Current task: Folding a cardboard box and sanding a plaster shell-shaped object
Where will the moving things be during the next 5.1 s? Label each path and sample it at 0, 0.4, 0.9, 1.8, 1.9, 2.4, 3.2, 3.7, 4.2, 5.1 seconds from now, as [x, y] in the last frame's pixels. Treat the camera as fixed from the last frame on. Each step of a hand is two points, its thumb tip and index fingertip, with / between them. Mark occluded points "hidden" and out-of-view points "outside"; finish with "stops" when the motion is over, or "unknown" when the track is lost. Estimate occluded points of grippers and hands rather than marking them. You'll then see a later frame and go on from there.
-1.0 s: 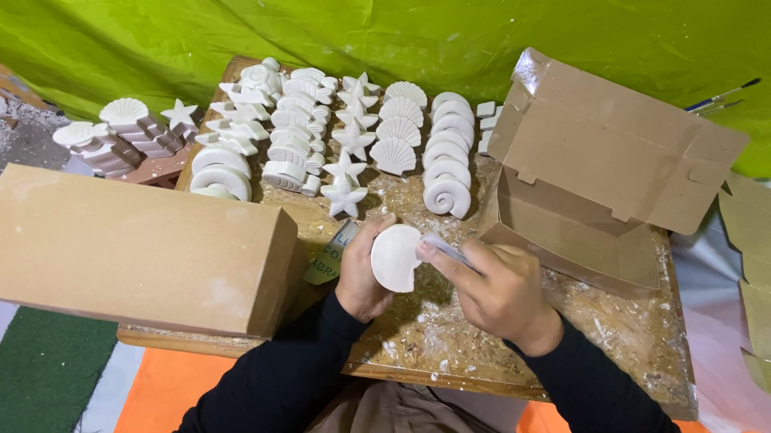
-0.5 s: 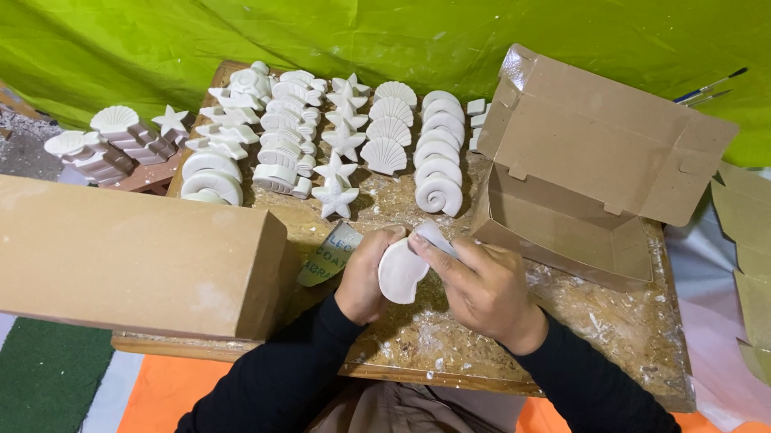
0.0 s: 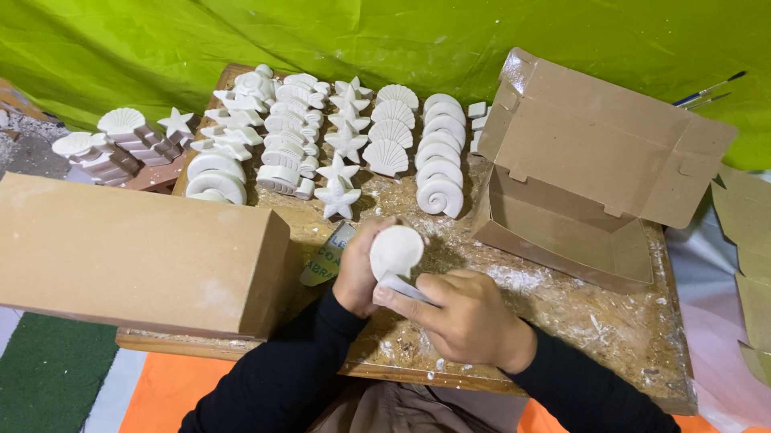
small gray folded sandpaper: [404, 289] [440, 236] [412, 281] [419, 237] [408, 252] [433, 227] [418, 244] [410, 267] [439, 242] [423, 244]
left hand: [391, 216]/[415, 235] [387, 224]/[404, 241] [377, 213]/[399, 225] [367, 220]/[396, 226] [365, 220]/[395, 225] [373, 220]/[402, 227] [382, 226]/[407, 232] [385, 228]/[411, 232] [369, 213]/[393, 221] [383, 224]/[410, 236]
right hand: [421, 302]/[379, 292] [458, 255]/[421, 237] [428, 291]/[393, 291] [428, 266]/[395, 252] [423, 272]/[391, 262] [443, 255]/[412, 237] [430, 267]/[401, 257] [423, 283]/[386, 276] [453, 271]/[424, 260] [441, 262]/[408, 245]

